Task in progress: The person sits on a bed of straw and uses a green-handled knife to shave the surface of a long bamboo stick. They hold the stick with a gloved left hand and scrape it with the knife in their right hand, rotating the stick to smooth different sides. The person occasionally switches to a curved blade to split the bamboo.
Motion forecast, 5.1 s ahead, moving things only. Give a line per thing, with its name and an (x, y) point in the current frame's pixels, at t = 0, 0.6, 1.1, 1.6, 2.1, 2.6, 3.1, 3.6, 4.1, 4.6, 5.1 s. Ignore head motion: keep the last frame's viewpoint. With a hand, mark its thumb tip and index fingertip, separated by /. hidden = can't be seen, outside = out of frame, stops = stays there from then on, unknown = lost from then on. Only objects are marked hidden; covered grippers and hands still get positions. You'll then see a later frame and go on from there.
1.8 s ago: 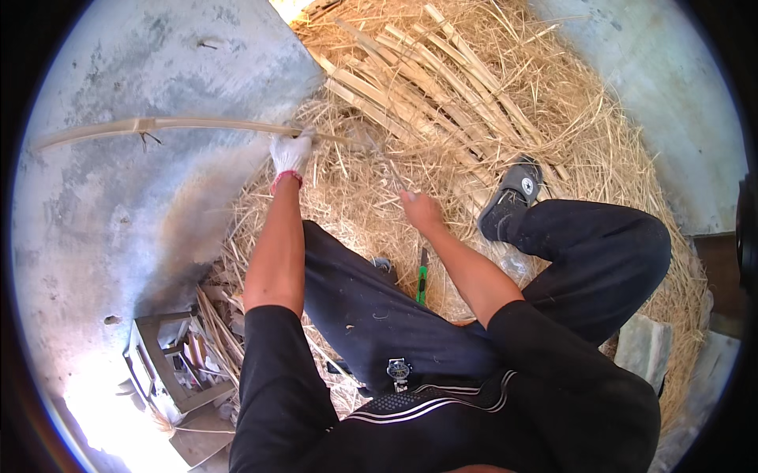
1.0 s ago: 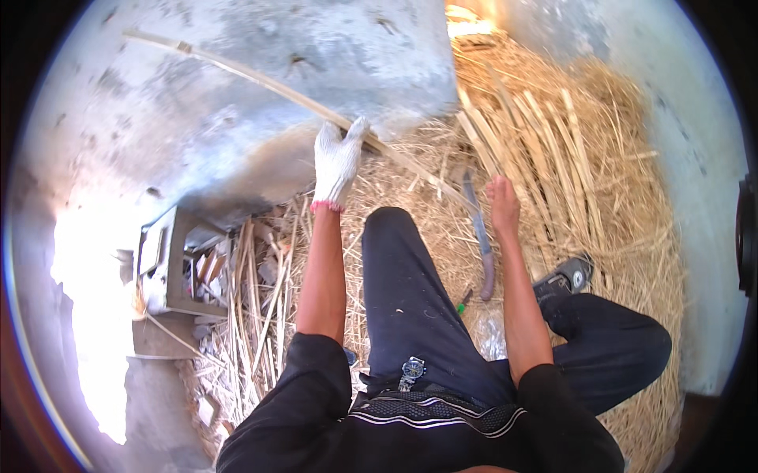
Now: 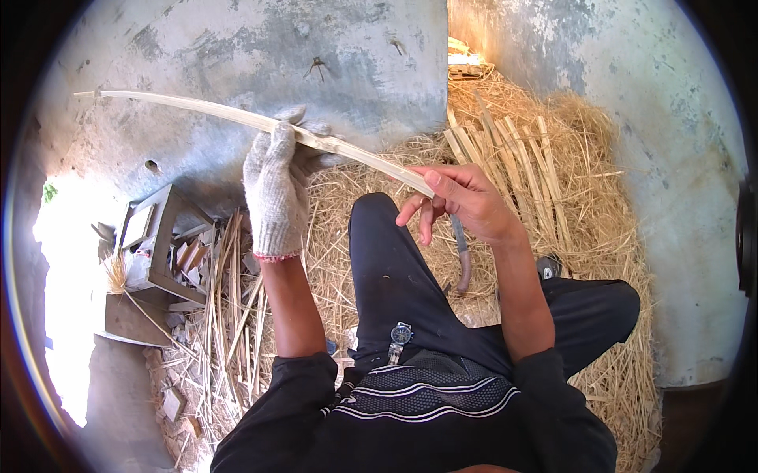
long bamboo strip: (258, 122) (312, 152) (337, 148) (322, 179) (322, 226) (416, 259) (403, 211) (410, 215) (393, 232) (360, 252) (380, 255)
green-handled knife: (447, 290) (447, 290) (436, 304) (465, 260) (503, 127) (553, 114) (534, 134) (503, 155) (466, 147) (487, 131) (447, 201)
left hand: (281, 129)/(299, 115) (287, 135)/(309, 116) (339, 150)/(353, 143) (341, 180)/(344, 162) (356, 209)/(353, 182) (425, 272)/(414, 226) (414, 171)/(432, 179) (423, 163)/(442, 171) (405, 173)/(424, 182) (361, 205)/(381, 218) (370, 209)/(396, 230)
right hand: (432, 175)/(398, 181) (435, 214)/(429, 204) (430, 318)/(435, 319) (457, 259)/(454, 267) (488, 94)/(448, 122) (469, 96)/(461, 139) (472, 164)/(473, 135) (450, 165)/(466, 157) (448, 139)/(452, 142) (453, 142)/(456, 133) (411, 223)/(433, 204)

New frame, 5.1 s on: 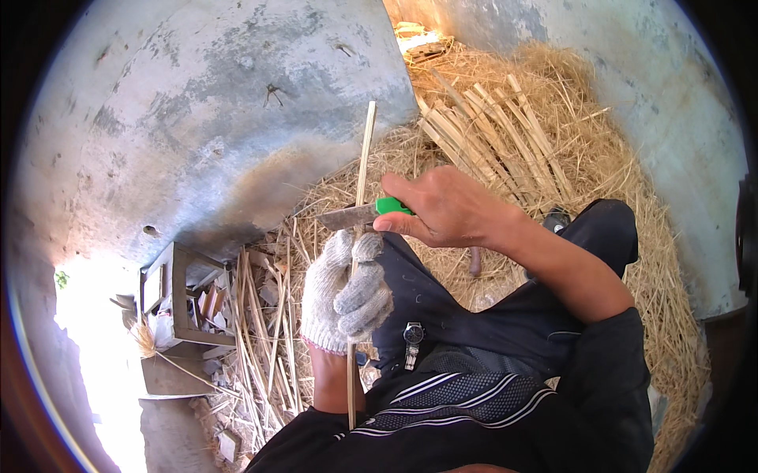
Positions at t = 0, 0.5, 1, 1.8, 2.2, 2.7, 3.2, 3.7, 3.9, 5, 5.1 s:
long bamboo strip: (354, 272) (393, 297) (359, 276) (365, 285) (364, 288) (392, 299) (361, 275) (362, 277) (393, 297) (399, 291) (403, 287)
green-handled knife: (393, 207) (472, 75) (396, 219) (399, 214) (400, 220) (438, 106) (398, 214) (394, 197) (463, 85) (427, 97) (456, 83)
left hand: (335, 228)/(362, 245) (374, 267)/(401, 297) (339, 235)/(367, 258) (354, 241)/(388, 246) (353, 244)/(386, 253) (391, 266)/(417, 276) (343, 234)/(379, 244) (342, 232)/(377, 243) (379, 257)/(411, 275) (407, 256)/(427, 266) (408, 247)/(433, 255)
right hand: (377, 233)/(402, 204) (463, 71)/(479, 103) (377, 238)/(415, 220) (386, 228)/(408, 211) (385, 240)/(409, 218) (426, 99)/(440, 124) (380, 234)/(407, 214) (374, 215)/(404, 199) (453, 74)/(467, 110) (418, 93)/(429, 124) (448, 76)/(451, 109)

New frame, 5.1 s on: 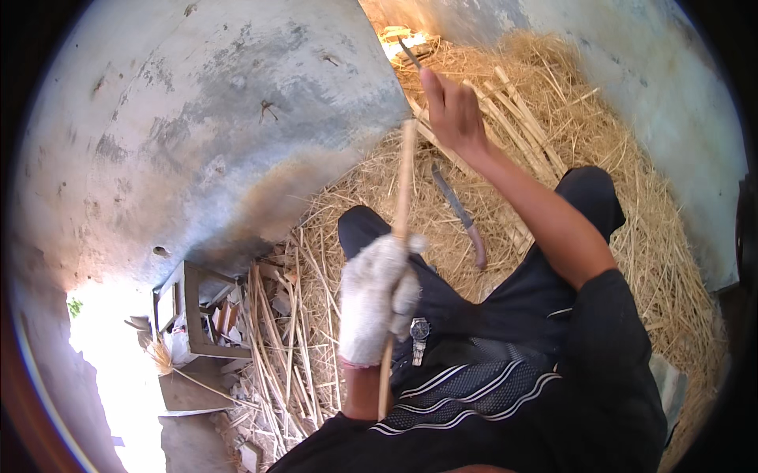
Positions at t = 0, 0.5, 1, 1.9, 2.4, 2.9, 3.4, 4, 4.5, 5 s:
long bamboo strip: (394, 278) (353, 266) (349, 277) (343, 269) (354, 276) (345, 270) (412, 282) (355, 271) (372, 274) (340, 260)
green-handled knife: (430, 80) (378, 210) (368, 203) (370, 205) (435, 82) (372, 209) (442, 52) (378, 169) (405, 84) (366, 207)
left hand: (394, 238)/(421, 245) (334, 231)/(367, 236) (325, 229)/(355, 237) (321, 232)/(356, 241) (345, 234)/(375, 244) (335, 237)/(359, 236) (416, 251)/(435, 269) (349, 235)/(375, 236) (365, 242)/(396, 249) (331, 225)/(352, 225)
right hand: (420, 75)/(430, 106) (364, 230)/(385, 209) (351, 224)/(379, 201) (356, 222)/(380, 205) (433, 69)/(442, 111) (358, 231)/(380, 209) (432, 45)/(442, 90) (365, 189)/(382, 173) (391, 71)/(405, 111) (350, 228)/(378, 208)

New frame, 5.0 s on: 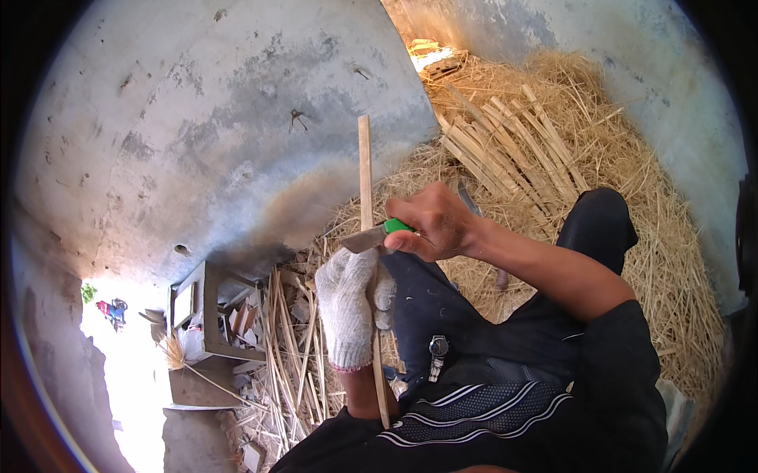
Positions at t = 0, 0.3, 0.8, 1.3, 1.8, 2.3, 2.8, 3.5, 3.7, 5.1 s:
long bamboo strip: (371, 278) (386, 286) (354, 266) (307, 207) (217, 242) (237, 178) (267, 177) (413, 162) (402, 152) (383, 159)
green-handled knife: (399, 227) (411, 153) (436, 120) (452, 120) (440, 191) (405, 209) (405, 218) (450, 143) (423, 203) (416, 218)
left hand: (365, 243)/(384, 244) (382, 251)/(403, 257) (363, 225)/(379, 231) (297, 193)/(283, 175) (235, 225)/(237, 202) (266, 183)/(265, 148) (308, 207)/(330, 213) (396, 241)/(425, 254) (371, 239)/(416, 248) (378, 244)/(402, 281)
right hand: (383, 247)/(409, 228) (392, 164)/(420, 169) (427, 81)/(410, 122) (421, 101)/(425, 127) (420, 192)/(423, 210) (374, 227)/(372, 233) (367, 239)/(378, 222) (416, 148)/(440, 164) (405, 197)/(421, 190) (405, 200)/(422, 208)

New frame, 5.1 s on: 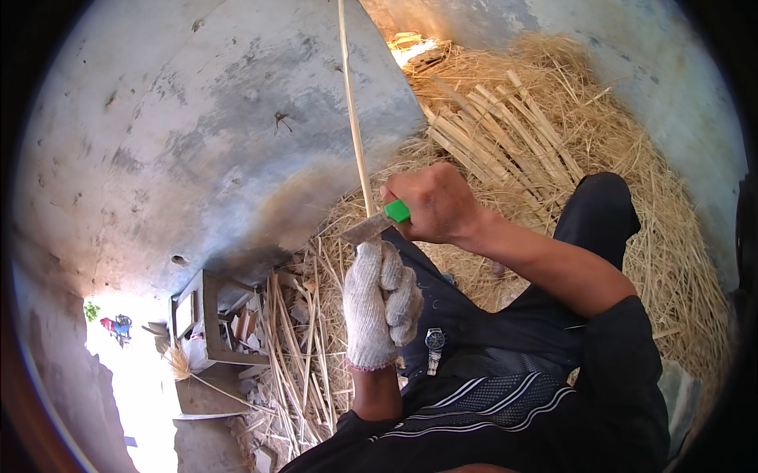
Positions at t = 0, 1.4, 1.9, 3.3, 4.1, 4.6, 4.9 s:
long bamboo strip: (359, 154) (371, 156) (361, 167) (402, 162) (367, 158) (409, 178) (336, 164)
green-handled knife: (398, 210) (396, 166) (395, 197) (453, 167) (396, 180) (446, 61) (388, 181)
left hand: (359, 240)/(386, 275) (377, 216)/(402, 222) (361, 226)/(389, 242) (390, 205)/(412, 206) (365, 194)/(387, 223) (402, 241)/(423, 277) (330, 219)/(358, 252)
right hand: (386, 193)/(404, 200) (371, 178)/(388, 186) (383, 181)/(399, 184) (401, 108)/(413, 128) (383, 176)/(395, 173) (443, 67)/(454, 92) (379, 174)/(395, 177)

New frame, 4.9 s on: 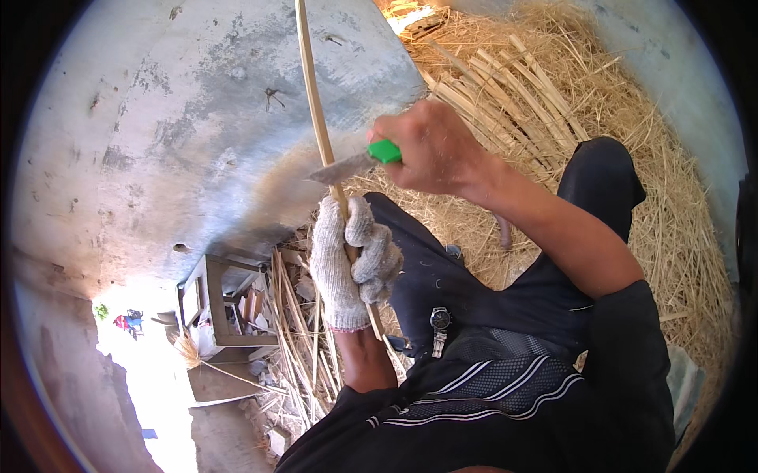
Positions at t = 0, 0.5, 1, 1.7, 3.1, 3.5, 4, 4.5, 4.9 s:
long bamboo strip: (322, 136) (369, 139) (367, 136) (378, 140) (352, 117) (405, 129) (507, 134) (365, 120) (394, 132)
green-handled knife: (385, 151) (391, 110) (454, 39) (396, 96) (401, 164) (421, 47) (481, 20) (418, 65) (416, 50)
left hand: (319, 198)/(352, 234) (376, 213)/(406, 251) (383, 220)/(410, 247) (395, 241)/(408, 274) (362, 188)/(392, 226) (427, 220)/(437, 256) (481, 288)/(475, 306) (396, 205)/(412, 225) (403, 200)/(424, 210)
right hand: (373, 144)/(392, 147) (388, 97)/(411, 114) (436, 48)/(448, 74) (396, 81)/(408, 88) (376, 152)/(402, 162) (421, 48)/(436, 64) (477, 21)/(483, 38) (374, 64)/(390, 98) (373, 58)/(382, 85)

